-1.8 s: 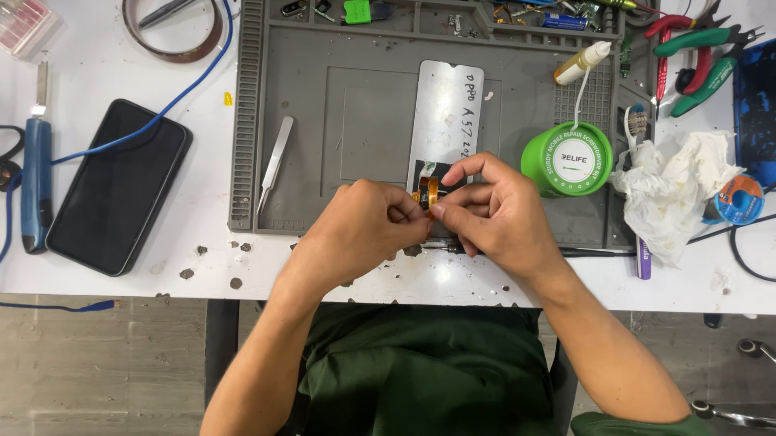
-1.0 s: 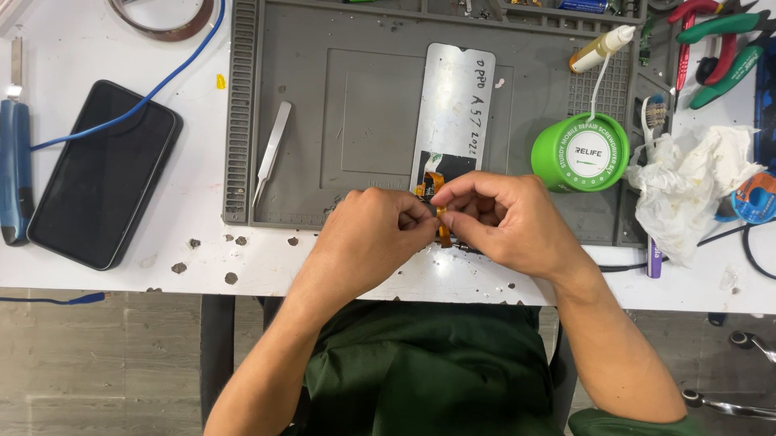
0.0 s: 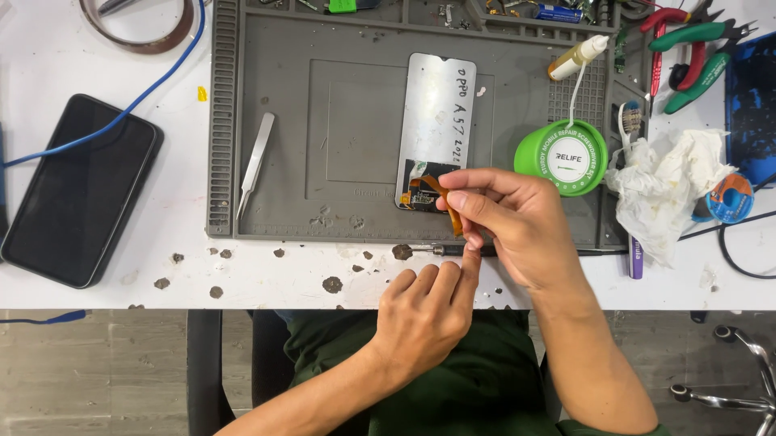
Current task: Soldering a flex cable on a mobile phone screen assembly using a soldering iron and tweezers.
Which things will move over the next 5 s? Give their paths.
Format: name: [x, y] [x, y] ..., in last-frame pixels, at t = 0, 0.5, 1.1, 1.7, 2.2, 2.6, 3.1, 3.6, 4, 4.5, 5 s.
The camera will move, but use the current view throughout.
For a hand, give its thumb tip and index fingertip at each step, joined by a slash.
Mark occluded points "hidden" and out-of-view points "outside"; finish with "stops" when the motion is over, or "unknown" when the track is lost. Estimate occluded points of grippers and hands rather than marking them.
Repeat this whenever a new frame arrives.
silver metal tweezers: [255, 161] [255, 161] [248, 154] [352, 235] [375, 251] stops
left hand: [456, 264]/[469, 249] [457, 306]/[450, 297] [253, 157]/[247, 142] [351, 245]/[346, 224] [369, 257]/[362, 250] [370, 251]/[360, 246] stops
right hand: [452, 198]/[442, 185] [418, 222]/[423, 216] [412, 224]/[418, 218] [412, 226]/[419, 220] [410, 228]/[420, 224] stops

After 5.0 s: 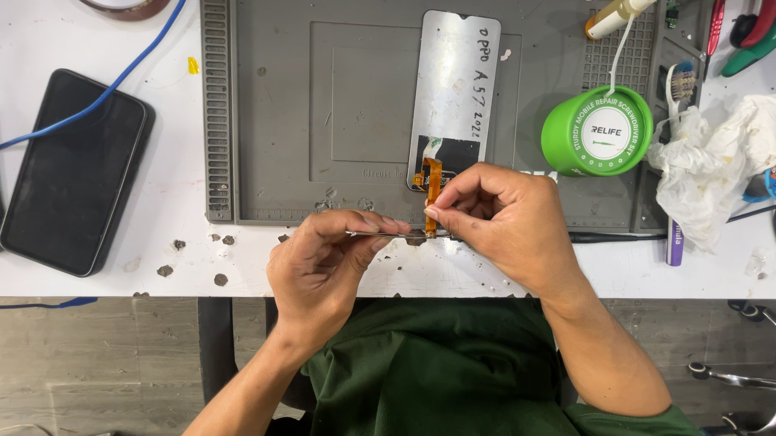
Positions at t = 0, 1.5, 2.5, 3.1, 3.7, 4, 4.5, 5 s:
silver metal tweezers: [388, 235] [341, 243] [378, 252] [387, 242] stops
left hand: [380, 235]/[370, 235] [326, 246]/[322, 247] [412, 251]/[402, 236] [409, 240]/[405, 234] stops

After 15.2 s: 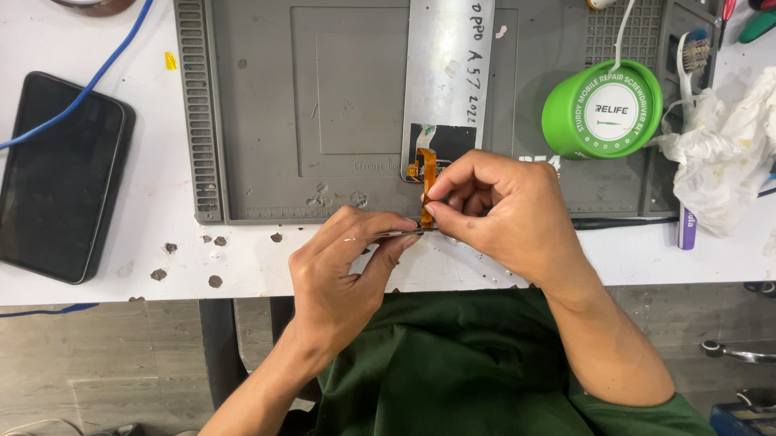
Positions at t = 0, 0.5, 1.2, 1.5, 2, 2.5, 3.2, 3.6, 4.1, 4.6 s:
silver metal tweezers: [388, 235] [388, 234] [312, 173] outside [326, 49] stops
small yellow flux bottle with needle tip: [603, 2] [603, 2] [603, 2] [603, 2] [603, 2] [450, 125] [383, 237] [394, 233] [404, 232] [405, 230]
left hand: [409, 228]/[409, 228] [408, 229]/[409, 228] [356, 178]/[349, 164] [368, 42]/[374, 36] [531, 10]/outside [445, 132]/[467, 98] [373, 247]/[379, 226] [376, 240]/[391, 231] [379, 232]/[397, 229] [377, 229]/[399, 228]
right hand: [428, 205]/[432, 202] [430, 206]/[436, 205] [428, 209]/[435, 205] [436, 209]/[440, 208] [437, 214]/[440, 212] [442, 210]/[446, 210] [430, 209]/[437, 210] stops

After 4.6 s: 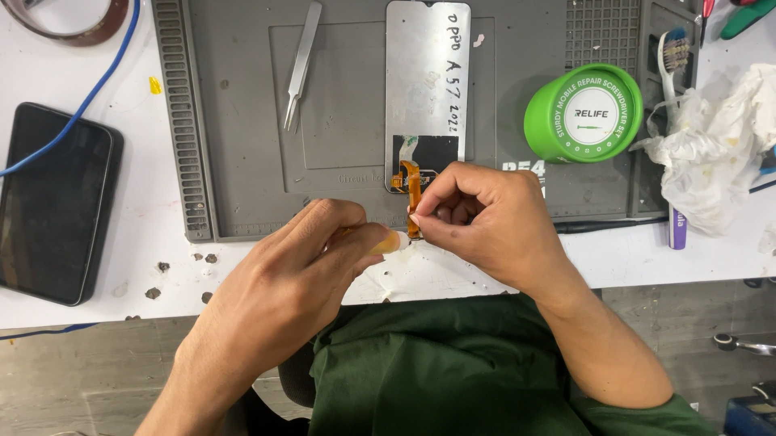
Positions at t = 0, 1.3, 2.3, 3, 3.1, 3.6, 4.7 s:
silver metal tweezers: [301, 67] [301, 67] [363, 239] stops
small yellow flux bottle with needle tip: [383, 242] [522, 56] stops
left hand: [359, 241]/[378, 239] [423, 30]/outside [381, 243]/[377, 230] [383, 241]/[381, 232] [383, 241]/[382, 232] [382, 239]/[383, 234] [379, 236]/[381, 235]

